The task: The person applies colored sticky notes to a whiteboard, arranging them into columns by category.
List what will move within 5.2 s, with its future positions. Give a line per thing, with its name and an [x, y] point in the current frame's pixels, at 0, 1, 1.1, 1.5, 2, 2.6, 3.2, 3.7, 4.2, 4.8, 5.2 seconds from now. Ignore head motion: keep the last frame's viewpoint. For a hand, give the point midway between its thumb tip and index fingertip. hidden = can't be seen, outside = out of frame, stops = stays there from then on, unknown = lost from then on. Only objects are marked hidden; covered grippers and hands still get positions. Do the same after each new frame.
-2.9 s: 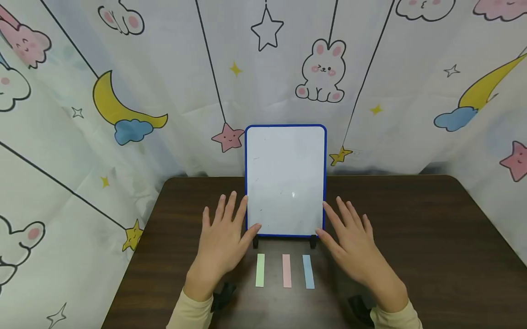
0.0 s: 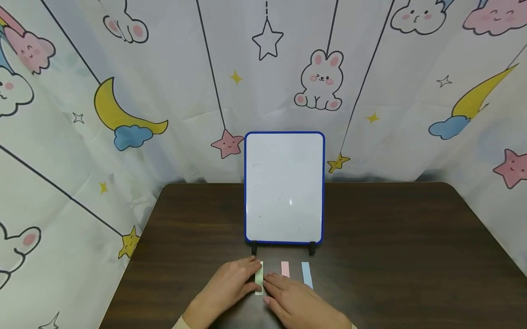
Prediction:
light green sticky note strip: [259, 277] [259, 273] [259, 274] [258, 274] [261, 270] [261, 270] [261, 270] [260, 270] [260, 268] [257, 259] [255, 252]
left hand: [262, 277] [262, 271] [262, 270] [262, 275] [263, 271] [263, 272] [263, 272] [262, 271] [261, 268] [259, 259] [258, 251]

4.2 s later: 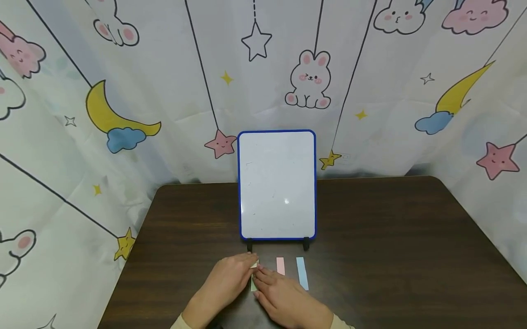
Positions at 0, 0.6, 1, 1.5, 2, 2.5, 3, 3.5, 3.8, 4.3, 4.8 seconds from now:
light green sticky note strip: [255, 264] [252, 256] [249, 248] [247, 236] [246, 219] [246, 202] [246, 192] [247, 185] [250, 184] stops
left hand: [256, 264] [254, 255] [253, 248] [248, 233] [247, 213] [248, 199] [248, 188] [249, 180] [251, 179] [252, 181] [255, 181]

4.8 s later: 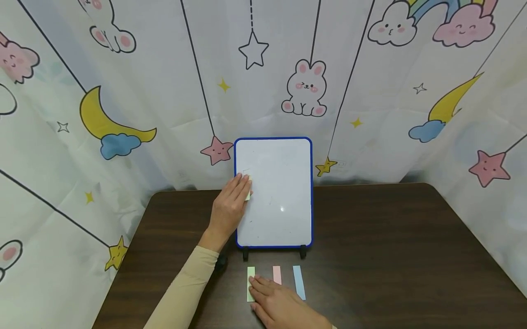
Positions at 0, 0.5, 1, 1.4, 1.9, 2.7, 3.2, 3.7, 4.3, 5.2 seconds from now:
left hand: [251, 188] [252, 188] [252, 188] [251, 188] [251, 188] [252, 188] [252, 188] [253, 189] [254, 191] [255, 198]
right hand: [250, 299] [250, 299] [250, 298] [251, 294] [268, 263] [298, 235] stops

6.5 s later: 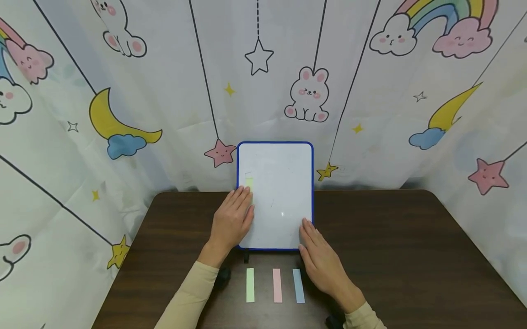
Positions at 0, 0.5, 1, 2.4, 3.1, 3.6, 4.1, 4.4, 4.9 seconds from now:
left hand: [254, 201] [253, 205] [250, 215] [264, 249] [260, 268] [258, 280] [256, 284] stops

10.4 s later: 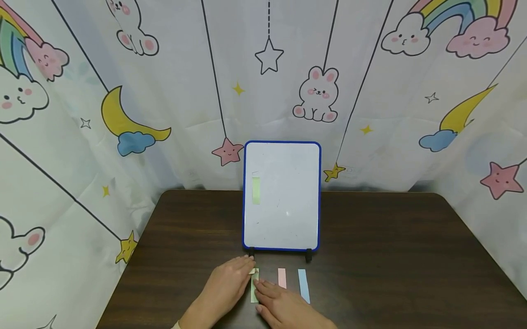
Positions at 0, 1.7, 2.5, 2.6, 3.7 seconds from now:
light green sticky note strip: [253, 271] [254, 263] [252, 251] [253, 248] [253, 229]
left hand: [255, 271] [255, 263] [252, 250] [252, 247] [252, 229]

